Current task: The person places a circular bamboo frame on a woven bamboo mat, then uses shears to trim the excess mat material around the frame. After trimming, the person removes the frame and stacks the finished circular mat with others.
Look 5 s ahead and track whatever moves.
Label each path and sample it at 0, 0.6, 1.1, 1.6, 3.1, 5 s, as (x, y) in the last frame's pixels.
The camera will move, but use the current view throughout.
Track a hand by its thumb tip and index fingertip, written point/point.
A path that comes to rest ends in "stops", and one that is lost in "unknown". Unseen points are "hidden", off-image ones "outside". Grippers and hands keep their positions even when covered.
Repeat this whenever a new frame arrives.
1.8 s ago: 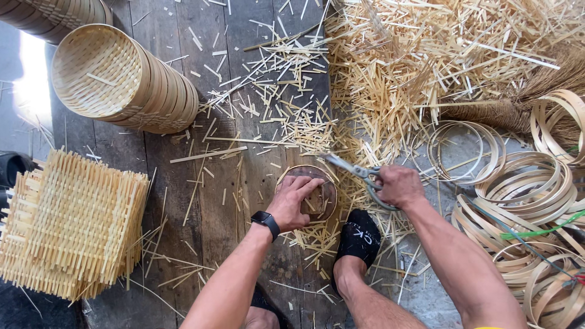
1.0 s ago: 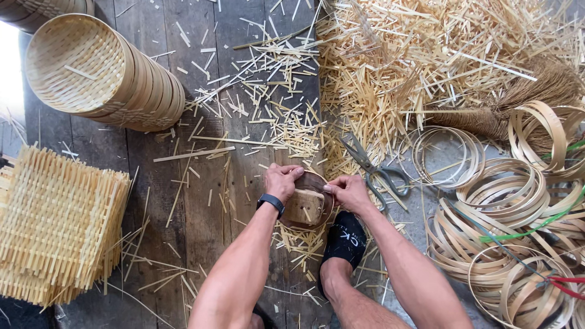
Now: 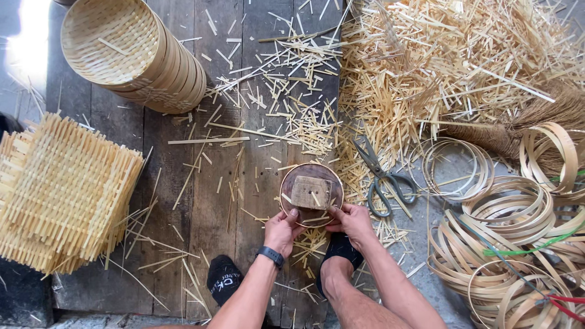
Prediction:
round wooden mold with block handle: (311, 194) (331, 189) (353, 202) (338, 215) (302, 204) (297, 196)
round woven bamboo tray: (311, 195) (321, 179) (280, 175) (287, 152) outside outside
stack of round bamboo trays: (137, 57) (137, 57) (137, 57) (137, 57) (137, 57) (200, 23)
left hand: (294, 210)/(298, 208) (315, 188)/(312, 174) (250, 158)/(253, 163) (276, 190)/(288, 175) (239, 195)/(224, 170) (230, 77)/(173, 47)
right hand: (330, 206)/(327, 208) (316, 206)/(337, 181) (363, 213)/(352, 201) (348, 227)/(339, 221) (329, 203)/(320, 209) (365, 226)/(355, 224)

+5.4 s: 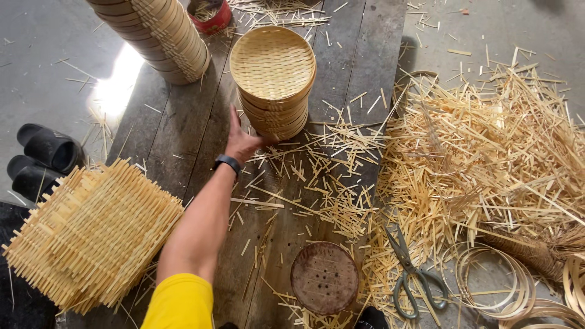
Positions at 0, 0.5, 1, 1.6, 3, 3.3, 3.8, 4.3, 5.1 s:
round woven bamboo tray: (272, 63) (272, 63) (263, 59) (269, 65) (269, 77) stops
stack of round bamboo trays: (274, 93) (281, 90) (274, 86) (277, 90) (277, 130) stops
woven bamboo mat: (112, 232) (112, 232) (112, 232) (112, 232) (121, 234) (105, 237) (267, 283) (327, 273) (338, 271)
left hand: (271, 132)/(225, 103) (213, 72)/(223, 65) (220, 76)/(248, 71) (220, 74)/(228, 61) (140, 271)/(113, 250) (112, 272)/(107, 265) (247, 298)/(254, 285) (295, 273)/(287, 252) (289, 252)/(263, 227)
right hand: (405, 306)/(392, 293) (362, 87)/(349, 86) (305, 44)/(288, 41) (315, 53)/(297, 42) outside outside (395, 310)/(367, 302) (353, 286)/(356, 273) (465, 295)/(468, 289)

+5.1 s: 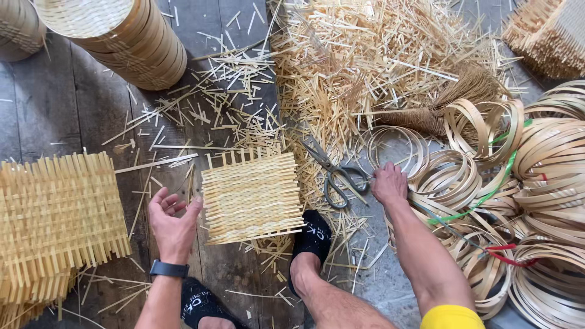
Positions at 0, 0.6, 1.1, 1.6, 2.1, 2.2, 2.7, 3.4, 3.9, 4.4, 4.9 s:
woven bamboo mat: (252, 196) (252, 196) (252, 196) (252, 196) (252, 196) (252, 196) (252, 196) (252, 196) (252, 196) (252, 196) (254, 179)
circular bamboo frame: (395, 155) (284, 203) (284, 244) (262, 222) (255, 195) (255, 196) (255, 189) (262, 192) (261, 193) (257, 190) (255, 192)
left hand: (200, 199)/(166, 187) (226, 183)/(247, 184) (229, 212)/(224, 233) (204, 201)/(217, 218) (219, 196)/(216, 191) (222, 196)/(219, 190) (223, 192)/(219, 187) (227, 194)/(221, 193) (226, 192)/(213, 189) (222, 192)/(217, 188) (245, 162)/(246, 155)
right hand: (373, 177)/(374, 172) (340, 230)/(337, 221) (308, 199)/(337, 218) (307, 181)/(316, 208) (284, 182)/(286, 176) (282, 183)/(284, 177) (284, 181)/(285, 174) (290, 184)/(296, 179) (290, 186)/(299, 177) (287, 182)/(291, 176) (248, 225)/(238, 182)

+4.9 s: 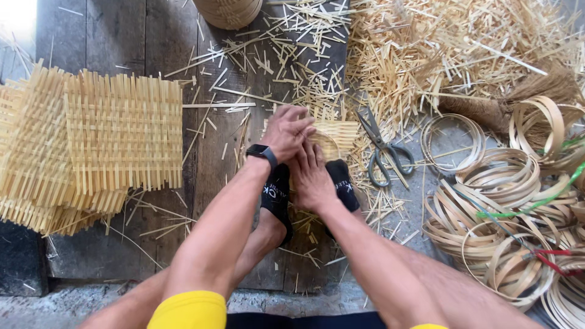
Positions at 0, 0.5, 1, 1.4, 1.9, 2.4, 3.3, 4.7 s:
metal shears: (381, 146) (381, 146) (381, 146) (381, 146) (381, 146) (379, 146) (364, 177) (354, 153)
woven bamboo mat: (315, 146) (312, 150) (310, 158) (305, 158) (309, 149) (312, 154) (310, 149) (318, 152)
circular bamboo frame: (306, 160) (309, 157) (310, 158) (305, 159) (308, 148) (312, 153) (310, 148) (318, 152)
left hand: (307, 127)/(308, 120) (310, 121)/(310, 121) (315, 121)/(314, 123) (312, 120)/(305, 126) (317, 135)/(314, 123) (301, 176)/(302, 163) (318, 162)/(304, 126) (331, 178)/(341, 142)
right hand: (294, 190)/(295, 145) (310, 152)/(311, 132) (323, 123)/(324, 138) (320, 117)/(313, 124) (396, 103)/(392, 111) (386, 170)/(395, 160) (353, 180)/(354, 187) (368, 161)/(380, 155)

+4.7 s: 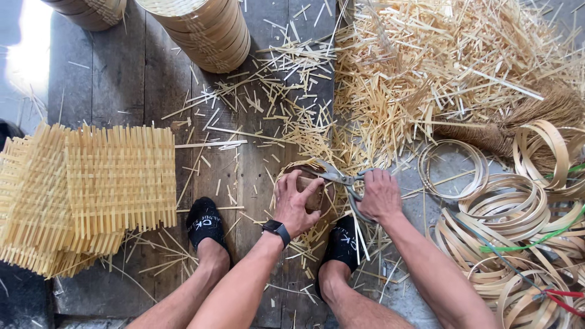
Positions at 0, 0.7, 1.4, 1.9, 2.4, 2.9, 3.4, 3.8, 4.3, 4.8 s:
metal shears: (348, 181) (357, 182) (354, 181) (353, 181) (353, 184) (351, 182) (353, 185) (350, 184) (384, 166) (382, 167)
round wooden mold with block handle: (303, 187) (305, 190) (306, 191) (305, 192) (303, 195) (301, 195) (301, 196) (299, 201) (307, 209) (307, 215)
woven bamboo mat: (301, 189) (301, 191) (303, 191) (303, 193) (301, 196) (299, 196) (299, 197) (297, 201) hidden hidden
circular bamboo frame: (301, 189) (302, 191) (304, 192) (303, 193) (301, 195) (300, 196) (300, 197) (297, 201) (306, 208) (306, 212)
left hand: (317, 214)/(322, 178) (309, 215)/(324, 195) (310, 213)/(297, 173) (307, 215)/(304, 173) (310, 217)/(312, 179) (317, 215)/(315, 186) (307, 220)/(318, 201) (298, 225)/(315, 212) (303, 191)/(281, 171) (305, 185)/(299, 180)
right hand: (359, 191)/(372, 184) (367, 188)/(378, 183) (367, 184)/(373, 184) (370, 185)/(373, 184) (367, 187)/(373, 183) (365, 185)/(371, 183) (364, 191)/(374, 186) (364, 192)/(368, 188) (377, 192)/(395, 179) (326, 202)/(329, 200)

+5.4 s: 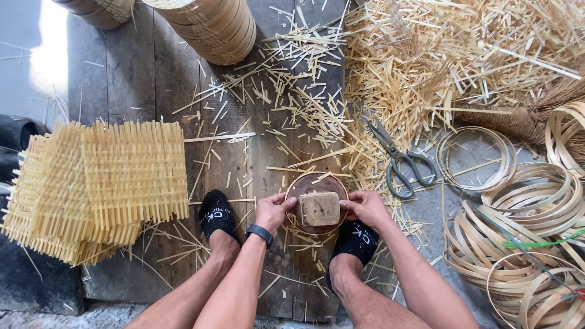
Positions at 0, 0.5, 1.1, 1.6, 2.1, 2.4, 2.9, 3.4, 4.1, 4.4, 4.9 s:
round wooden mold with block handle: (318, 205) (314, 194) (310, 193) (325, 184) (326, 184) (382, 173) (388, 178) (385, 181) stops
woven bamboo mat: hidden hidden hidden (314, 177) (307, 173) (283, 180) (307, 153) outside outside outside outside
circular bamboo frame: (316, 203) (313, 197) (310, 193) (316, 177) (308, 171) (283, 180) (306, 153) outside outside outside outside
left hand: (293, 198)/(291, 195) (292, 201)/(295, 200) (297, 212)/(301, 211) (302, 187)/(301, 170) (284, 160)/(293, 162) (258, 153)/(253, 156) (292, 185)/(305, 174) outside outside outside outside
right hand: (341, 202)/(343, 203) (341, 208)/(337, 206) (329, 208)/(329, 211) (315, 197)/(339, 173) (330, 191)/(339, 171) (375, 182)/(400, 163) (376, 187)/(403, 164) (375, 192)/(400, 166) (382, 184)/(407, 154) (349, 65)/(355, 53) outside

